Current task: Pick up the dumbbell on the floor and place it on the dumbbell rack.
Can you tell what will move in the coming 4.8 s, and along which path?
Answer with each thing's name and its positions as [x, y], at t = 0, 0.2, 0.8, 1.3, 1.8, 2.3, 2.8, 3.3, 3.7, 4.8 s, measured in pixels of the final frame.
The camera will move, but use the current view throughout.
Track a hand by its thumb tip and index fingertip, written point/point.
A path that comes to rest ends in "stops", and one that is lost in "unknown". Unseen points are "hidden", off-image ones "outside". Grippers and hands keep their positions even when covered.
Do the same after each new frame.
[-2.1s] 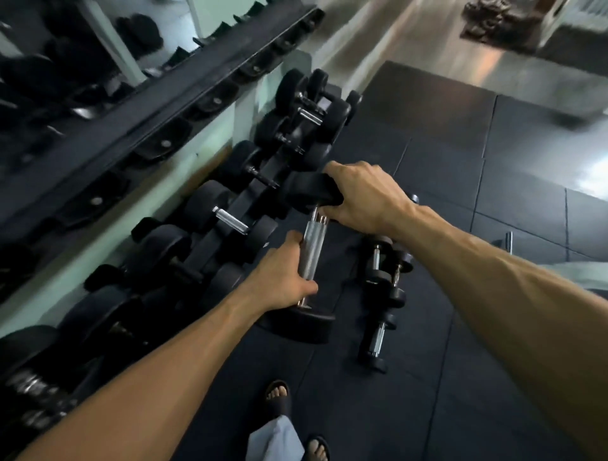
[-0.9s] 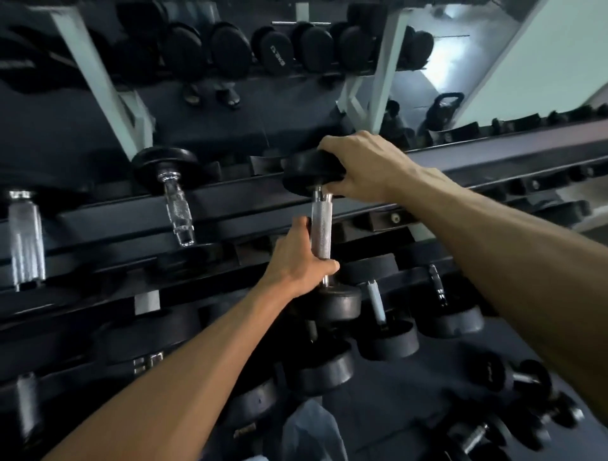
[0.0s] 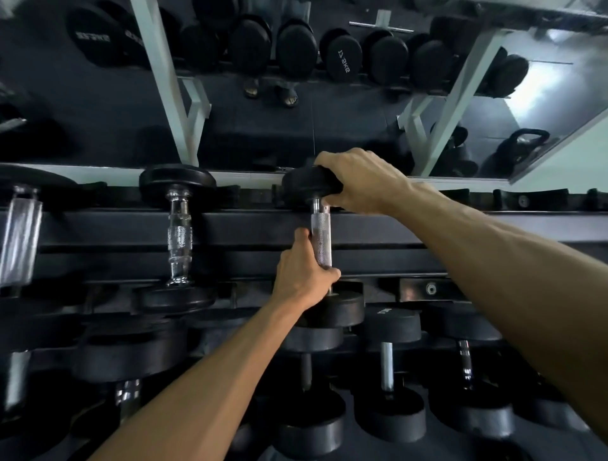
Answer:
left hand: [339, 270]/[315, 242] [341, 267]/[315, 240] [343, 269]/[318, 242] [346, 300]/[333, 266] outside outside outside outside outside outside
right hand: [323, 199]/[319, 174] [325, 200]/[319, 175] [325, 202]/[323, 174] [367, 234]/[387, 174] outside/[603, 444] outside outside outside outside outside

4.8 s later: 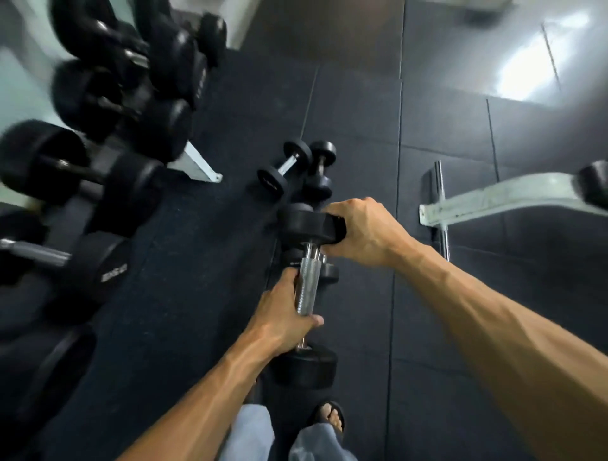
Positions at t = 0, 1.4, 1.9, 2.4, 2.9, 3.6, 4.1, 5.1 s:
black dumbbell with chrome handle: [308, 287] outside outside outside outside outside stops
left hand: [325, 315]/[308, 276] outside outside outside outside outside outside [303, 189]/[295, 179]
right hand: [325, 247]/[329, 234] outside outside outside outside outside outside [328, 171]/[335, 154]

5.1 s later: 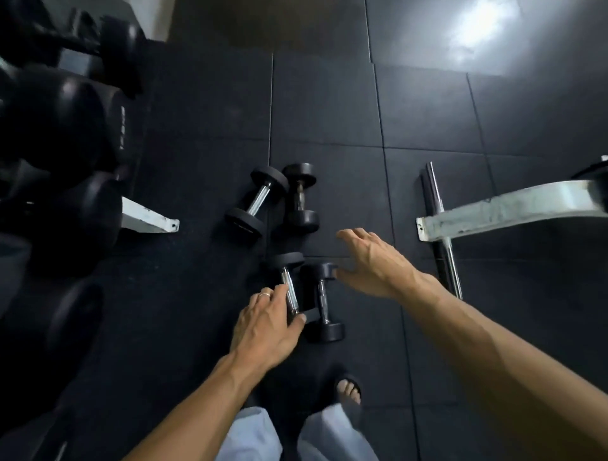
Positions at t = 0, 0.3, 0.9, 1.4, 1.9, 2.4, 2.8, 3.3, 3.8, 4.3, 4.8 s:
black 7.5 kg dumbbell with chrome handle: [290, 291] [290, 291] [289, 289] [282, 289] [250, 288] outside hidden hidden hidden hidden hidden
left hand: [305, 308]/[288, 283] [307, 295]/[292, 281] [299, 297]/[287, 283] [293, 297]/[279, 283] [273, 298]/[249, 276] outside unknown
right hand: [335, 267]/[338, 231] [314, 277]/[315, 249] [287, 269]/[286, 257] [283, 264]/[282, 254] [237, 243]/[236, 226] unknown

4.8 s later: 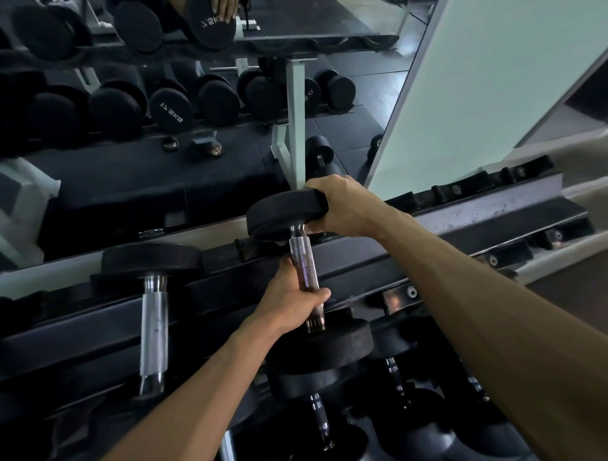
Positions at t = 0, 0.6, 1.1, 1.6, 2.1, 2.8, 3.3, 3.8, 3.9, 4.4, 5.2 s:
small black dumbbell with dark knurled handle: outside outside outside outside outside outside outside outside outside outside [554, 354]
left hand: [329, 291]/[308, 270] [348, 331]/[326, 269] outside outside outside outside outside outside outside outside [549, 393]/[526, 360]
right hand: [308, 230]/[308, 211] [341, 262]/[353, 209] outside outside outside outside outside outside outside outside [541, 296]/[535, 248]

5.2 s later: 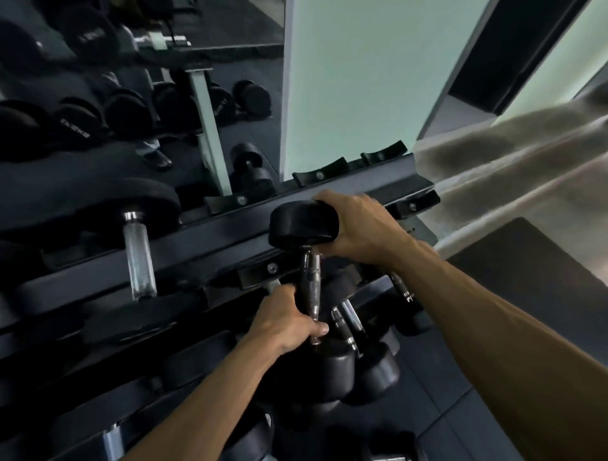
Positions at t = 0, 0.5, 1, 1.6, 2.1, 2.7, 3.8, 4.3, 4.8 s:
small black dumbbell with dark knurled handle: [313, 293] [271, 221] [267, 217] stops
left hand: [329, 329]/[313, 305] [291, 247]/[277, 236] [290, 240]/[274, 231] [282, 233]/[261, 225] [325, 230]/[315, 211] outside/[538, 431] outside/[395, 455] outside/[382, 454] outside
right hand: [312, 248]/[311, 211] [272, 190]/[263, 159] [262, 191]/[250, 162] [258, 191]/[249, 157] [319, 203]/[324, 162] [570, 441]/[581, 384] outside/[426, 452] outside/[420, 450] outside/[443, 449]

